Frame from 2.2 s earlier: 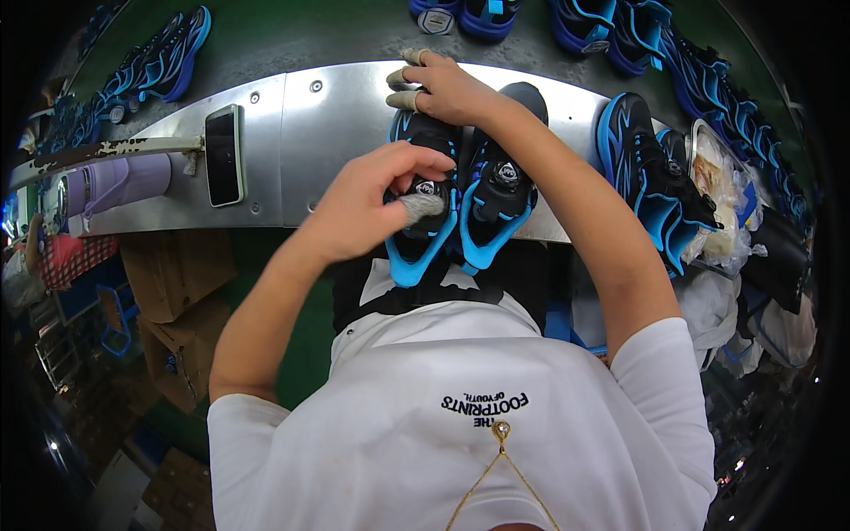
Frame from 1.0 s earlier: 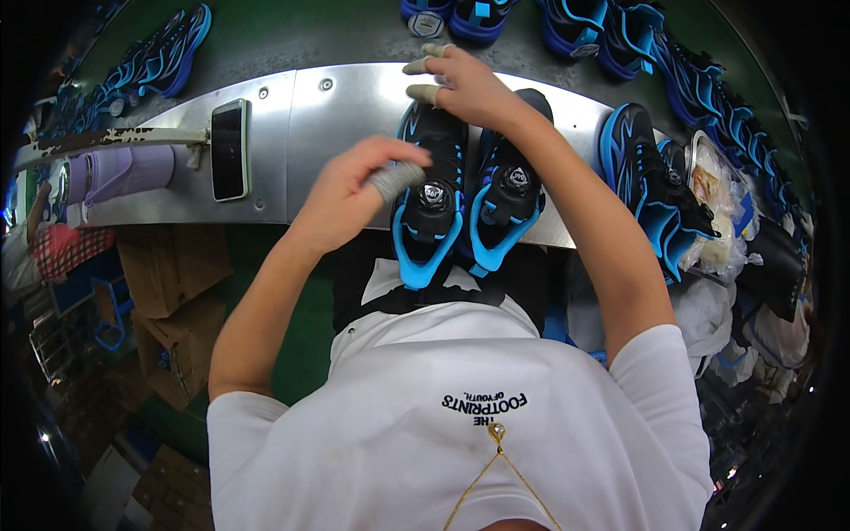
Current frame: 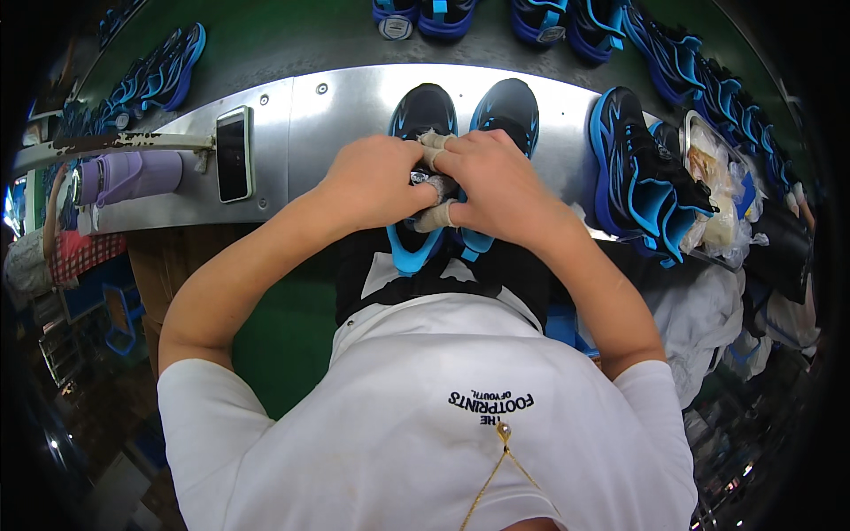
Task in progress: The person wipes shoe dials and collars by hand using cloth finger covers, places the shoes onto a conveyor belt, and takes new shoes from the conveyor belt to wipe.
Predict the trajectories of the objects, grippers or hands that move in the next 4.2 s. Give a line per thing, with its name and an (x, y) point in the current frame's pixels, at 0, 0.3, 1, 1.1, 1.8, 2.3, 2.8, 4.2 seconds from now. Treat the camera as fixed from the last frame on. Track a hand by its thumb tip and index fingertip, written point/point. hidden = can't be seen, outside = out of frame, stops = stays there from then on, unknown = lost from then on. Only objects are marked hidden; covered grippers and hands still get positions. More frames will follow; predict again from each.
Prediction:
black and blue dial sneaker: (421, 175) (421, 175) (420, 179) (418, 179) (421, 162) (410, 140) (214, 30) hidden
black and blue dial sneaker: (501, 153) (501, 153) (501, 153) (501, 153) (501, 153) (484, 156) (264, 12) hidden
black and blue dial sneaker: (396, 13) (396, 13) (396, 13) (396, 13) (396, 13) (396, 13) (396, 13) (406, 42)
black and blue dial sneaker: (446, 16) (446, 16) (446, 16) (446, 16) (446, 16) (446, 16) (446, 16) (469, 57)
left hand: (422, 189)/(408, 173) (419, 196)/(404, 185) (399, 206)/(385, 195) (397, 216)/(390, 213) (428, 278)/(454, 234) (425, 231)/(438, 204) (261, 48)/(247, 39) (379, 167)/(369, 156)
right hand: (441, 212)/(434, 169) (438, 212)/(434, 173) (439, 194)/(410, 145) (435, 196)/(403, 151) (503, 172)/(491, 126) (506, 150)/(493, 114) (451, 56)/(447, 33) (438, 165)/(435, 135)

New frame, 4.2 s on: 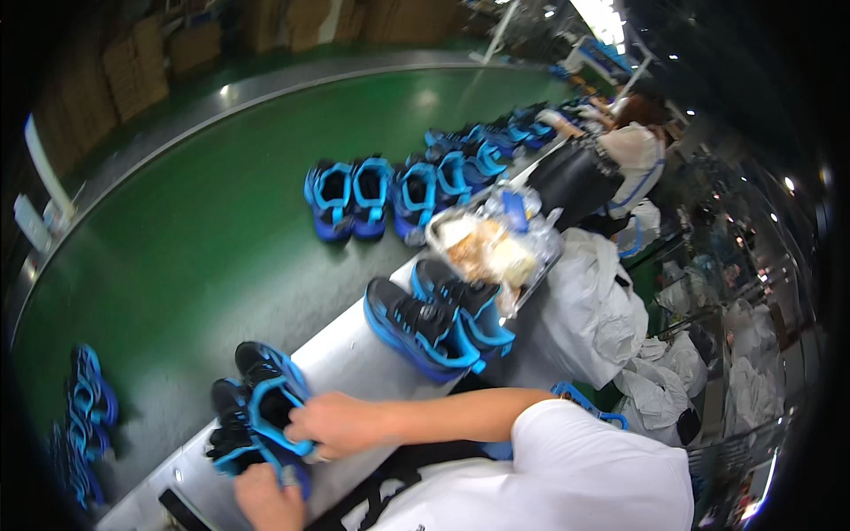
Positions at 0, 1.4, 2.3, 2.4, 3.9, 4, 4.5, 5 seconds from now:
black and blue dial sneaker: (242, 431) (302, 502) (293, 472) (292, 472) (294, 463) (296, 462) (299, 462) (290, 454)
black and blue dial sneaker: (278, 396) (329, 490) (339, 509) (337, 513) (354, 510) (356, 508) (358, 507) (354, 489)
left hand: (292, 476)/(279, 474) (340, 506)/(338, 489) (296, 456)/(298, 443) (291, 455)/(293, 443) (300, 465)/(283, 433) (299, 464)/(286, 433) (294, 465)/(287, 442) (395, 476)/(405, 463)
right hand: (323, 452)/(303, 434) (380, 474)/(352, 473) (358, 463)/(339, 464) (356, 460)/(337, 462) (373, 473)/(333, 458) (369, 461)/(332, 448) (381, 478)/(344, 470) (379, 461)/(333, 452)

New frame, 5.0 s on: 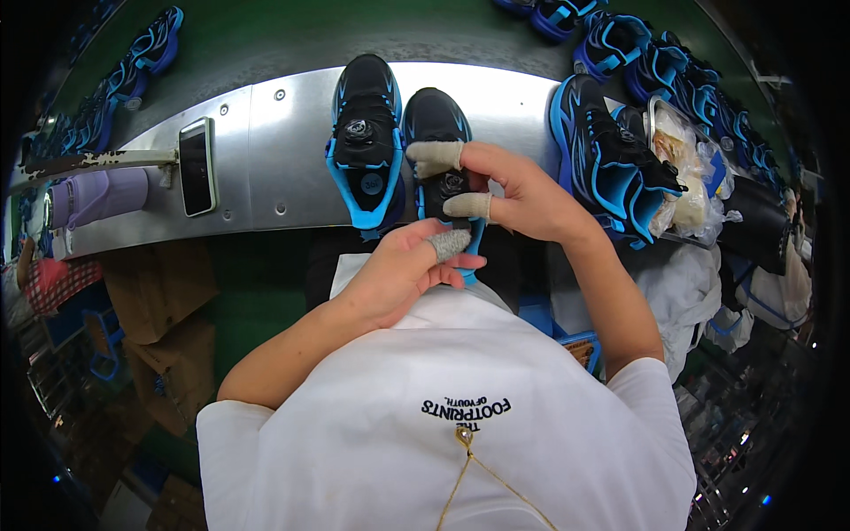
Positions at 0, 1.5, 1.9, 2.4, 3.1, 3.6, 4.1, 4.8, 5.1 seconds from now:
black and blue dial sneaker: (365, 143) (365, 143) (365, 143) (365, 143) (365, 143) (372, 144) (383, 148) (383, 153) (388, 157)
black and blue dial sneaker: (441, 179) (460, 176) (449, 175) (453, 177) (449, 179) (483, 149) (509, 132) stops
left hand: (453, 238)/(468, 237) (432, 224)/(448, 224) (452, 186)/(415, 184) (446, 201)/(430, 177) (423, 181)/(468, 168) (357, 141)/(374, 117) (380, 157)/(391, 129) (382, 167)/(393, 130) (388, 178)/(382, 139)
right hand: (456, 207)/(422, 158) (492, 155)/(504, 107) (435, 205)/(443, 131) (437, 214)/(441, 136) (443, 183)/(447, 128) (513, 179)/(501, 114) (379, 75)/(382, 44) (365, 84)/(364, 65) (362, 86)/(356, 66)

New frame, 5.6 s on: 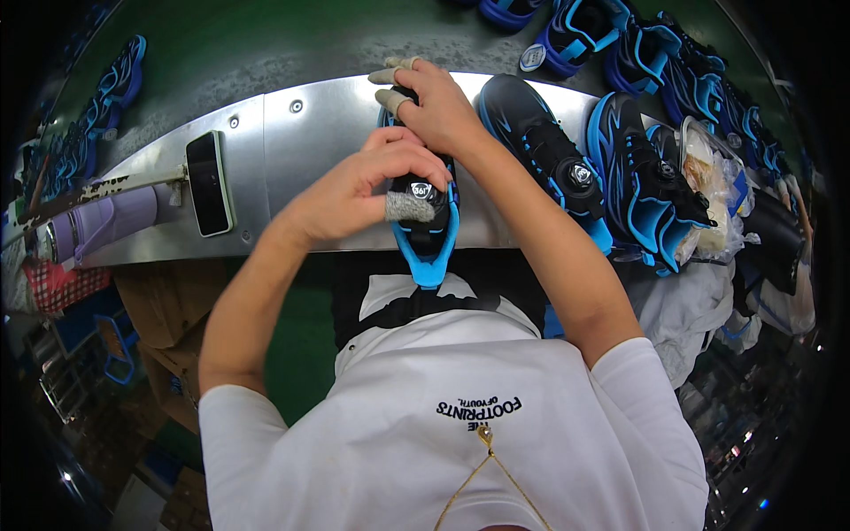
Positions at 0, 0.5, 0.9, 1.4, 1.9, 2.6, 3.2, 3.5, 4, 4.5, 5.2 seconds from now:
black and blue dial sneaker: (422, 189) (429, 185) (433, 180) (426, 196) (430, 179) (213, 17) (181, 58) stops
black and blue dial sneaker: (547, 157) (547, 157) (547, 157) (547, 157) (559, 168) (270, 1) (227, 24) stops
black and blue dial sneaker: outside outside outside outside outside outside outside (405, 78) (401, 180) (407, 174) (409, 172)
black and blue dial sneaker: (509, 12) (509, 12) (509, 12) (509, 12) (509, 12) (509, 12) (509, 12) (487, 19) (491, 176) (487, 170) (483, 169)
black and blue dial sneaker: (575, 35) (575, 35) (575, 35) (575, 35) (575, 35) (542, 16) (587, 1) stops
left hand: (422, 208)/(440, 182) (408, 188)/(396, 179) (417, 205)/(400, 184) (395, 203)/(423, 168) (445, 293)/(475, 246) (255, 29)/(259, 14) outside (400, 123)/(410, 97) (397, 219)/(382, 183) (389, 202)/(427, 168) (410, 204)/(437, 192)
right hand: (386, 95)/(376, 78) (408, 232)/(403, 141) (416, 221)/(404, 140) (419, 181)/(413, 127) (581, 122)/(560, 94) (493, 42)/(504, 6) (508, 15)/outside (493, 43)/(489, 18) (527, 213)/(529, 157) (491, 168)/(490, 119) (487, 200)/(471, 169)

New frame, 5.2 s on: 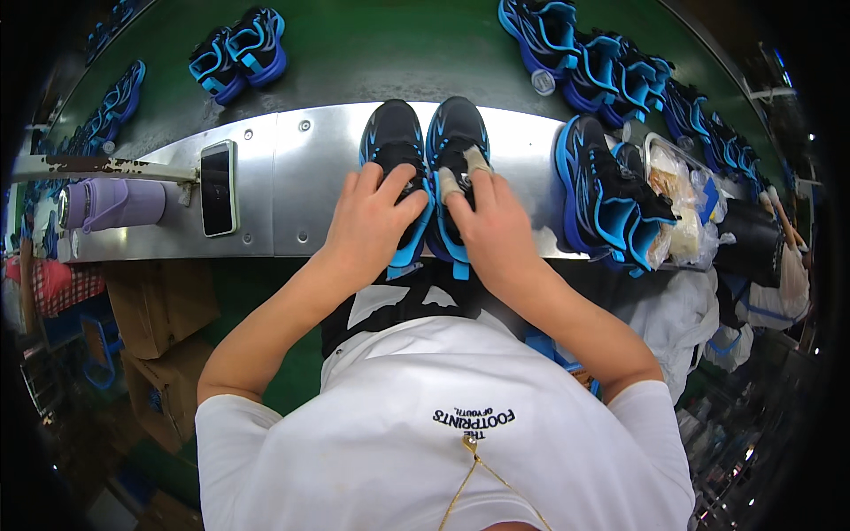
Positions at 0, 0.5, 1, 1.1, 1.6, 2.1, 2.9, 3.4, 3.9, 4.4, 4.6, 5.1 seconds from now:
left hand: (395, 212)/(418, 201) (393, 207)/(418, 179) (405, 202)/(415, 176) (400, 199)/(410, 170) (392, 206)/(411, 171) (453, 230)/(468, 222) (466, 222)/(476, 213) (465, 222)/(477, 213) (465, 223)/(476, 213) (463, 220)/(475, 213) (462, 218)/(473, 213) (397, 205)/(411, 171)
right hand: (463, 208)/(447, 179) (448, 226)/(445, 180) (467, 194)/(450, 170) (466, 194)/(450, 168) (457, 198)/(444, 158) (469, 196)/(449, 152) (468, 194)/(452, 150) (464, 203)/(443, 163) (467, 195)/(449, 146) (466, 198)/(446, 160) (453, 200)/(448, 169) (379, 126)/(379, 96)

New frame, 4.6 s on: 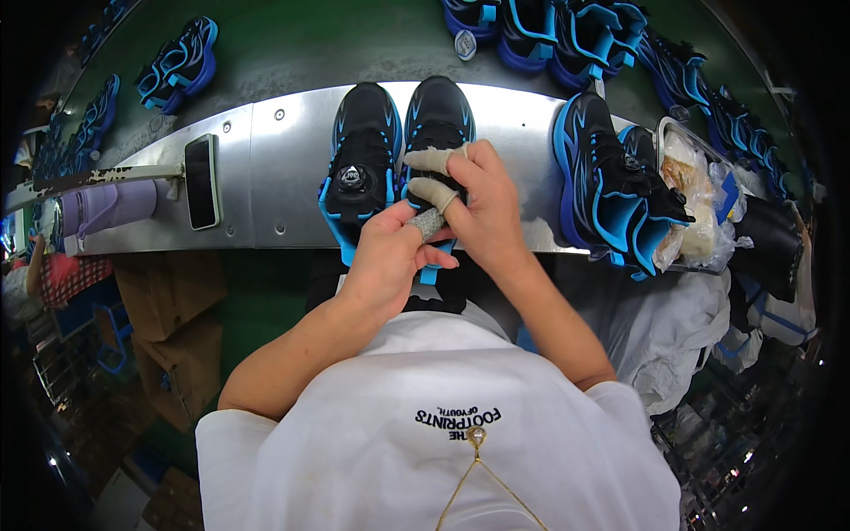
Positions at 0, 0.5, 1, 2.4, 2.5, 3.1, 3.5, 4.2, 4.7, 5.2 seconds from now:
black and blue dial sneaker: (360, 170) (370, 184) (377, 186) (384, 171) (369, 157) (202, 47) stops
black and blue dial sneaker: (437, 167) (434, 180) (434, 180) (444, 178) (426, 171) (262, 0) stops
black and blue dial sneaker: (470, 17) (470, 17) (470, 17) (470, 17) (470, 17) outside (371, 141) (368, 164) (374, 156) (393, 161)
black and blue dial sneaker: (526, 33) (526, 33) (526, 33) (526, 33) (526, 33) (490, 17) (446, 149) (441, 169) (449, 172) (455, 198)
left hand: (433, 211)/(448, 204) (362, 198)/(377, 161) (370, 202)/(378, 159) (421, 265)/(429, 225) (405, 242)/(400, 205) (443, 28)/(439, 4) (378, 224)/(386, 202) (390, 159)/(389, 125) (401, 159)/(418, 132) (413, 194)/(413, 186)
right hand: (424, 191)/(418, 157) (354, 110)/(355, 78) (338, 99)/(343, 83) (352, 89)/(352, 78) (373, 75)/(369, 64) (477, 50)/(491, 40) (461, 242)/(476, 219) (462, 154)/(446, 122) (478, 172)/(453, 122) (469, 209)/(440, 178)

